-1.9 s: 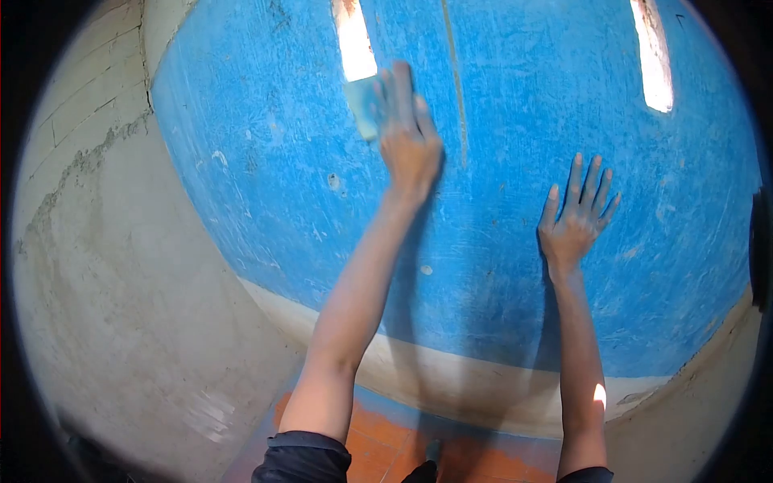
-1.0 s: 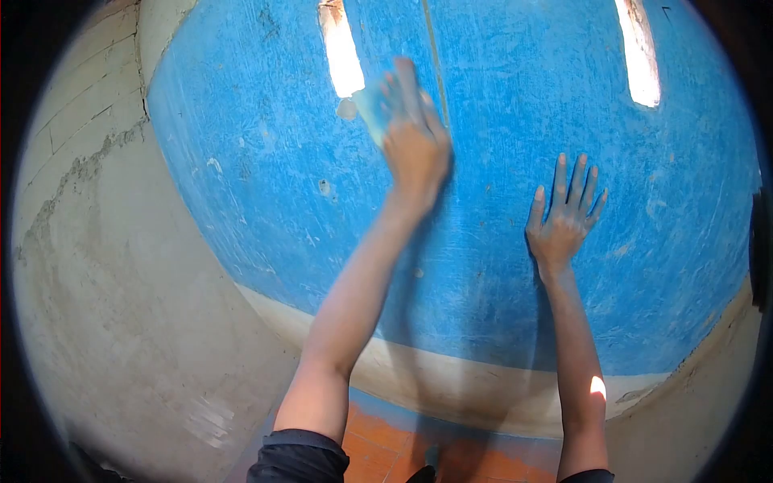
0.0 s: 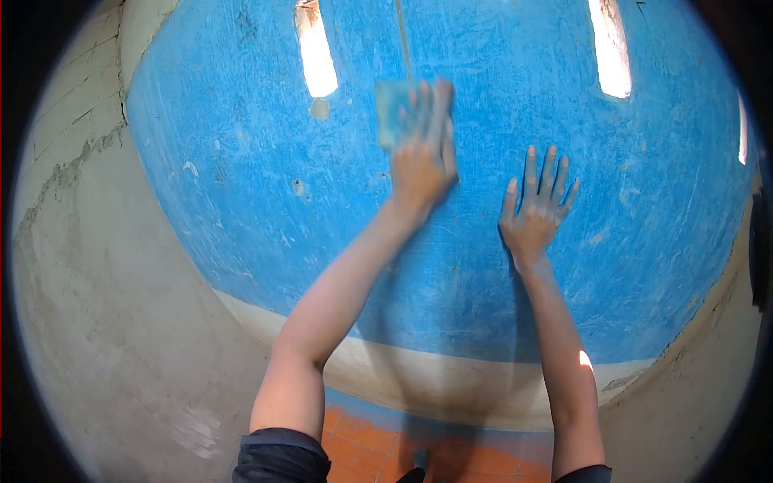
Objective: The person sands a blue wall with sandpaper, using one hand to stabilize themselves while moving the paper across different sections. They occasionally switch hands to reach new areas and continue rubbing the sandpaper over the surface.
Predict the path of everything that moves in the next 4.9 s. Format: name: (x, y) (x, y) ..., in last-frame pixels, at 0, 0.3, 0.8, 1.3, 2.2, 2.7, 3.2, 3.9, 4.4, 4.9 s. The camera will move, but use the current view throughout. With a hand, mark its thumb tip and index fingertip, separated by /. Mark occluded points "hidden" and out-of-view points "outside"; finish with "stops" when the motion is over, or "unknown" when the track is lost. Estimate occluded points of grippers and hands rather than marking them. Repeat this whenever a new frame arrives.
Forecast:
pale green sandpaper with small brush: (405, 114) (346, 68) (415, 300) (381, 232) (389, 302) (413, 349) (414, 331) (416, 308) (450, 332) (468, 340)
left hand: (448, 127)/(443, 85) (386, 46)/(367, 15) (434, 312)/(436, 291) (415, 243)/(408, 217) (404, 310)/(403, 292) (422, 358)/(429, 345) (426, 337)/(424, 323) (435, 313)/(431, 296) (467, 335)/(467, 320) (485, 349)/(478, 333)

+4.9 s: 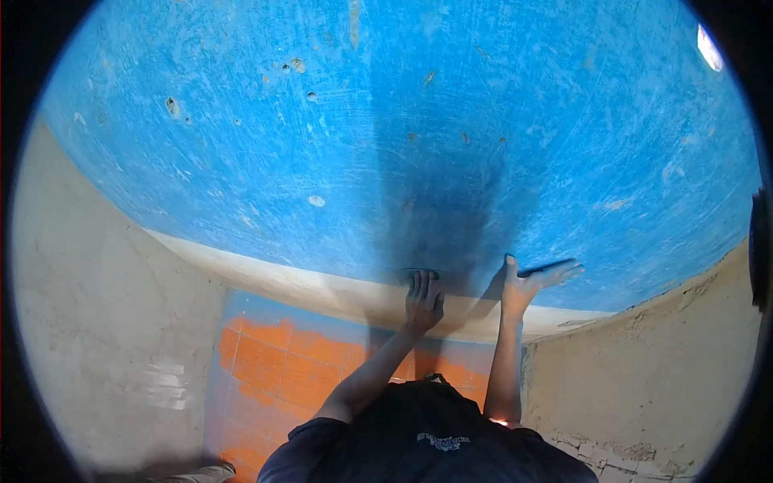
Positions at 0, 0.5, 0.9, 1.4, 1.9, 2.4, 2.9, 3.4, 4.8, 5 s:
pale green sandpaper with small brush: (420, 275) (441, 276) (423, 257) (458, 274) (454, 271) (447, 205) (399, 185) (282, 139) (221, 244) (124, 171)
left hand: (440, 287)/(432, 266) (465, 283)/(447, 263) (420, 245)/(387, 234) (488, 277)/(457, 260) (482, 279)/(463, 259) (485, 222)/(475, 189) (443, 209)/(430, 176) (344, 173)/(328, 138) (227, 239)/(213, 237) (139, 160)/(135, 151)
right hand: (506, 254)/(577, 261) (537, 268)/(585, 264) (527, 273)/(555, 255) (538, 275)/(568, 259) (515, 274)/(536, 258) (499, 273)/(555, 249) (506, 264)/(576, 263) (484, 265)/(551, 264) unknown

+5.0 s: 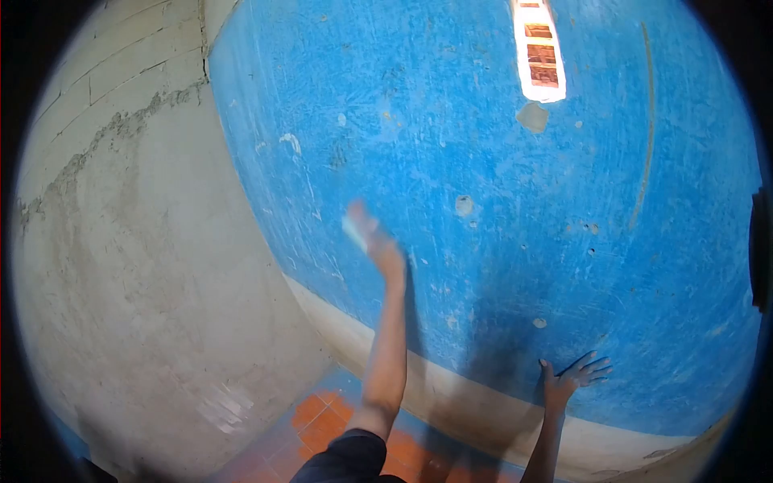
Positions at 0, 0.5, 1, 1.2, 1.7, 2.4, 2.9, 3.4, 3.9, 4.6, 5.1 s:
pale green sandpaper with small brush: (359, 226) (372, 299) (383, 330) (354, 248) (382, 335) (359, 321) (333, 115) (326, 293) (263, 177) (255, 147) (303, 294)
left hand: (385, 226)/(374, 215) (380, 281)/(366, 276) (376, 303)/(365, 300) (372, 238)/(352, 227) (378, 316)/(383, 308) (354, 303)/(347, 300) (348, 130)/(338, 108) (325, 284)/(321, 283) (277, 180)/(266, 167) (265, 153)/(259, 142) (300, 284)/(299, 286)

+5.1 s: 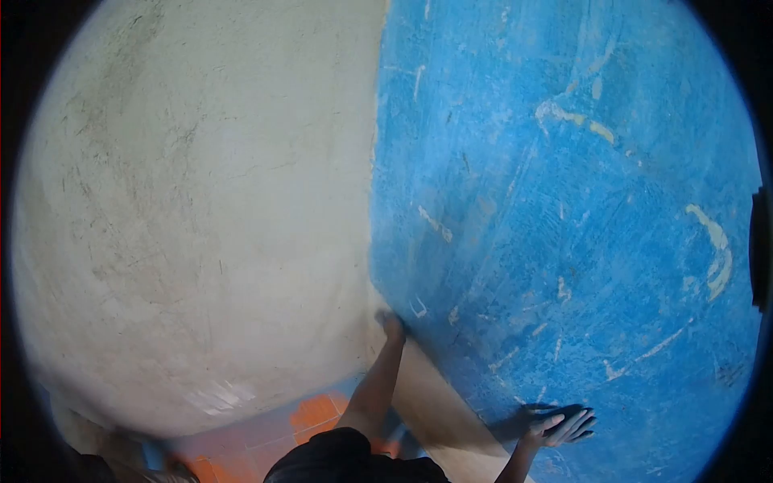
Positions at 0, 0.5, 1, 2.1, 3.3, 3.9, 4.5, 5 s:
pale green sandpaper with small brush: (385, 318) (475, 81) (402, 315) (412, 254) hidden (439, 359) (445, 367) (450, 374)
left hand: (388, 304)/(382, 302) (482, 113)/(469, 84) (400, 304)/(390, 299) (430, 259)/(411, 246) (553, 106)/(550, 78) (452, 371)/(454, 355) (634, 172)/(637, 121) (462, 390)/(465, 373)
right hand: (562, 417)/(586, 409) (564, 416)/(586, 408) (562, 417)/(583, 408) (554, 412)/(577, 403) (553, 416)/(575, 410) (550, 417)/(572, 409) (559, 421)/(580, 411) (599, 425)/(626, 411)

